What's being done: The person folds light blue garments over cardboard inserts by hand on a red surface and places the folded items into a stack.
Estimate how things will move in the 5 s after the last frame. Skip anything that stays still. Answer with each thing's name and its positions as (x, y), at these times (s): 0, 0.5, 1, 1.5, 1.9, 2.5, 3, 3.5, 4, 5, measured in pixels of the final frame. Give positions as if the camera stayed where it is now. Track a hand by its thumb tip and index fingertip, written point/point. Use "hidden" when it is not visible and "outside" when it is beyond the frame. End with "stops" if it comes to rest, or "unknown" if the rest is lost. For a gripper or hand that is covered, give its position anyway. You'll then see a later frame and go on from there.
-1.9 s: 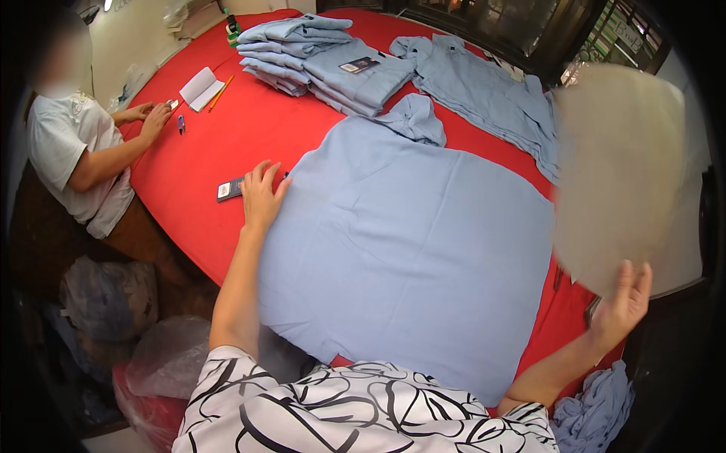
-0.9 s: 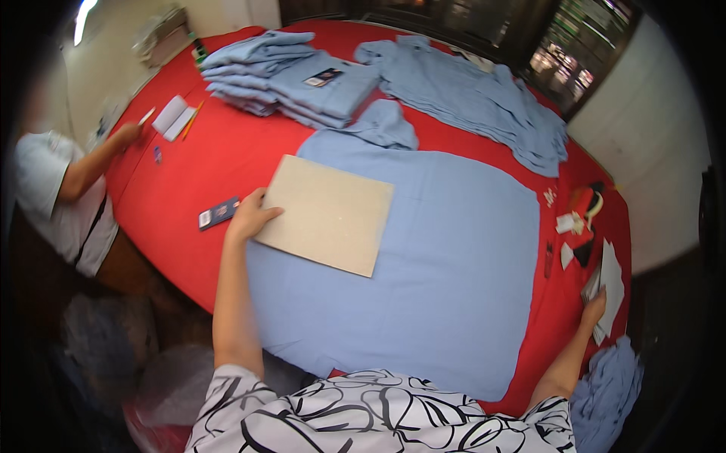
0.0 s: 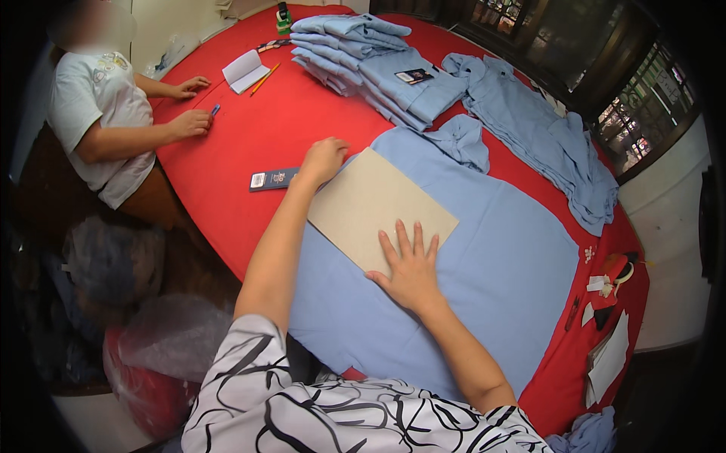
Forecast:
light blue shirt: (454, 270) (454, 270) (454, 270) (454, 270) (442, 272) (425, 276) (429, 290) (436, 294) (429, 306) (433, 312)
beige cardboard insert: (382, 213) (387, 212) (377, 210) (380, 213) (346, 177) stops
left hand: (345, 151)/(346, 145) (370, 146)/(374, 140) (346, 139)/(341, 132) (380, 214)/(366, 185) (379, 217)/(361, 187) (350, 208)/(351, 183) (351, 209)/(379, 197) (355, 205)/(365, 195) (344, 200)/(353, 197) (353, 219)/(352, 208)
right hand: (370, 275)/(386, 234) (367, 276)/(384, 236) (369, 269)/(383, 228) (383, 264)/(393, 224) (472, 162)/(483, 147) (377, 195)/(385, 173) (535, 259)/(533, 244) (565, 272)/(567, 268) (542, 346)/(550, 338) (325, 357)/(321, 348)

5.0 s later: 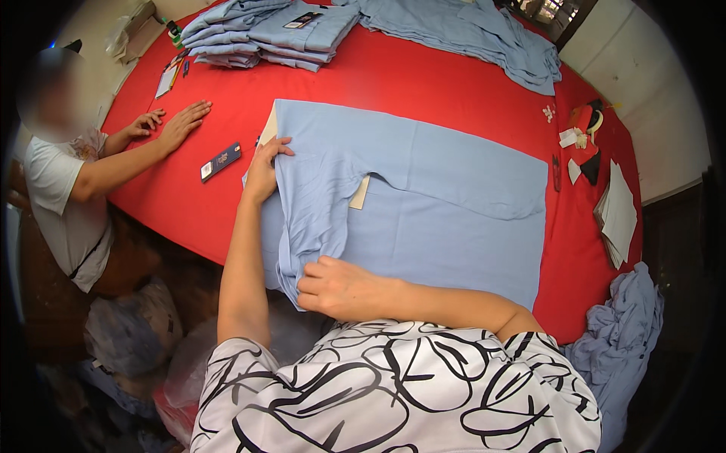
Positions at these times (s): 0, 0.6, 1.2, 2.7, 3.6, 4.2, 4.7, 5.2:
light blue shirt: (397, 210) (403, 217) (392, 178) (395, 161) (384, 144) (404, 168) (380, 148) (375, 152)
left hand: (294, 166)/(289, 157) (286, 165)/(278, 152) (276, 148)/(271, 155) (280, 133)/(275, 127) (280, 138)/(280, 129) (341, 136)/(350, 122) (404, 172)/(408, 141) (444, 167)/(455, 155)
right hand: (315, 298)/(305, 289) (352, 270)/(344, 253) (443, 190)/(452, 169) (501, 148)/(504, 136) (429, 131)/(428, 126) (526, 200)/(538, 194) (440, 182)/(450, 161) (475, 180)/(480, 176)

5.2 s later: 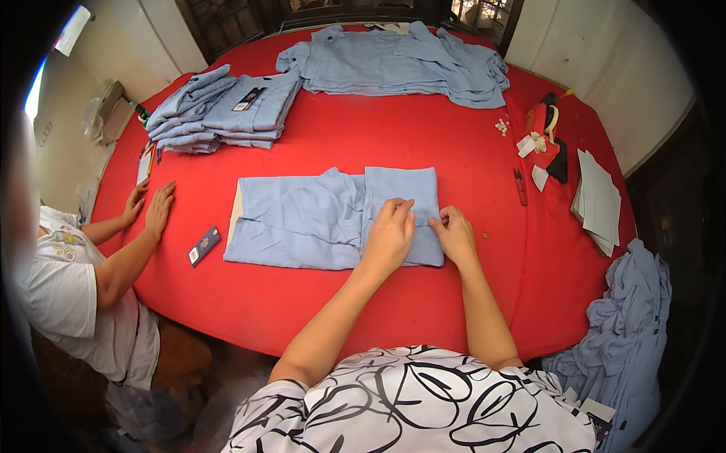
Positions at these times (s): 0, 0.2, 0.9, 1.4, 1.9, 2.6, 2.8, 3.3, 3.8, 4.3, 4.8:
light blue shirt: (335, 219) (339, 219) (330, 221) (322, 228) (314, 229) (296, 225) (291, 208) (285, 223) (286, 224) (297, 247) (306, 248)
left hand: (400, 219)/(408, 205) (402, 219)/(411, 206) (415, 196)/(420, 188) (423, 210)/(408, 209) (398, 184)/(382, 198) (342, 174)/(346, 177) (257, 173)/(260, 174) (251, 211)/(240, 209) (246, 214)/(239, 218) (253, 223)/(246, 228) (256, 241)/(248, 242)
right hand: (438, 220)/(443, 213) (441, 220)/(436, 209) (439, 222)/(443, 212) (421, 235)/(416, 219) (393, 240)/(396, 229) (381, 235)/(378, 212) (351, 236)/(340, 220) (326, 215)/(329, 204) (326, 218)/(332, 216) (342, 271)/(343, 262) (366, 255)/(364, 251)

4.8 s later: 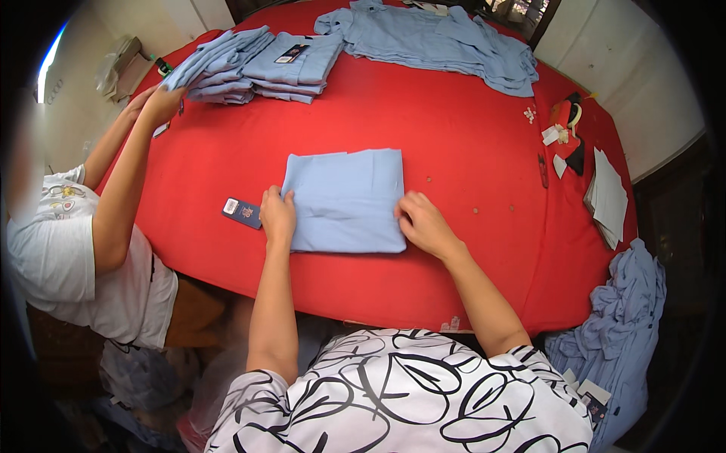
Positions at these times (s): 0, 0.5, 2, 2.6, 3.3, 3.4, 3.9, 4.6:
light blue shirt: (345, 202) (408, 193) (435, 216) (416, 228) (420, 222) (416, 220) (421, 222) (314, 55)
left hand: (290, 192)/(280, 193) (367, 233)/(364, 223) (390, 151)/(381, 164) (376, 165)/(374, 161) (382, 164)/(375, 155) (376, 167)/(365, 159) (383, 192)/(380, 170) (279, 21)/(285, 6)
right hand: (407, 213)/(407, 208) (412, 190)/(420, 159) (494, 159)/(481, 147) (451, 167)/(450, 163) (445, 184)/(458, 173) (455, 177)/(466, 173) (467, 208)/(464, 178) (356, 39)/(359, 21)

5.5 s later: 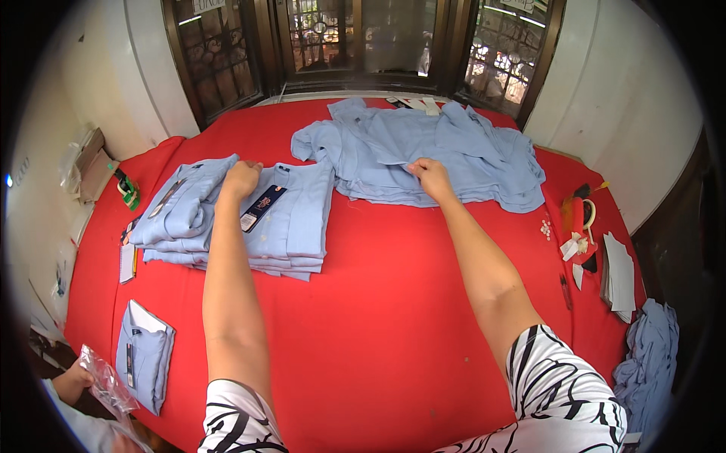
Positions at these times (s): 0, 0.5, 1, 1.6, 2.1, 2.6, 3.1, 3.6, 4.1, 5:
light blue shirt: (420, 153) (482, 363) (484, 389) outside (539, 450) hidden (482, 371) (463, 344) (462, 419) (426, 380)
left hand: (261, 160)/(255, 161) (383, 318)/(380, 309) (381, 216)/(351, 200) outside (457, 342)/(447, 324) outside (355, 307)/(320, 266) (329, 435)/(312, 433) outside (321, 347)/(300, 324)
right hand: (408, 169)/(412, 173) (524, 430)/(526, 423) (507, 422)/(520, 403) unknown

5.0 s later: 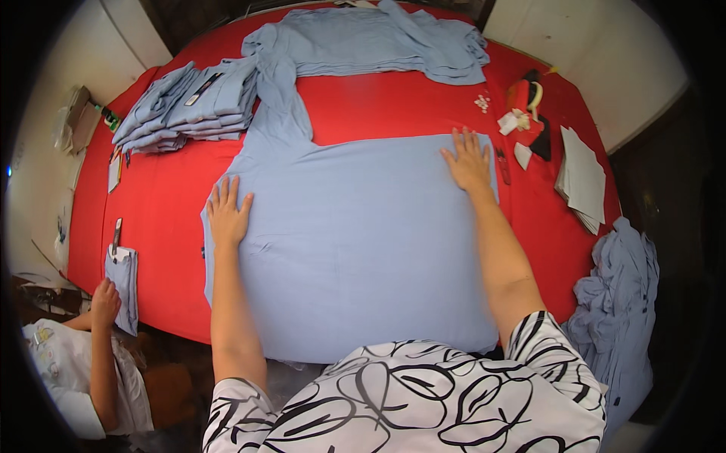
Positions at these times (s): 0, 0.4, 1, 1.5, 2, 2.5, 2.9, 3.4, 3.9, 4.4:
beige cardboard insert: (583, 177) (583, 177) (583, 177) (583, 177) (587, 172) (581, 138) (254, 270) (254, 262) (257, 259) (258, 257)
light blue shirt: (352, 243) (352, 243) (363, 251) (356, 237) (356, 237) (356, 237) (381, 234) (308, 268) stops
left hand: (250, 198)/(236, 181) (212, 248)/(196, 239) (216, 312)/(212, 316) (215, 318)/(196, 304) (245, 263)/(222, 248) (218, 295)/(202, 293) (203, 298)/(202, 297) (259, 263)/(239, 248) (276, 259)/(246, 242) (277, 262)/(245, 243)
right hand: (446, 153)/(458, 132) (507, 233)/(513, 228) (495, 338)/(503, 330) (518, 311)/(530, 298) (567, 183)/(580, 182) (600, 152)/(598, 137) (301, 207)/(297, 201) (285, 205)/(281, 198) (309, 208)/(318, 208) (304, 152)/(315, 138)

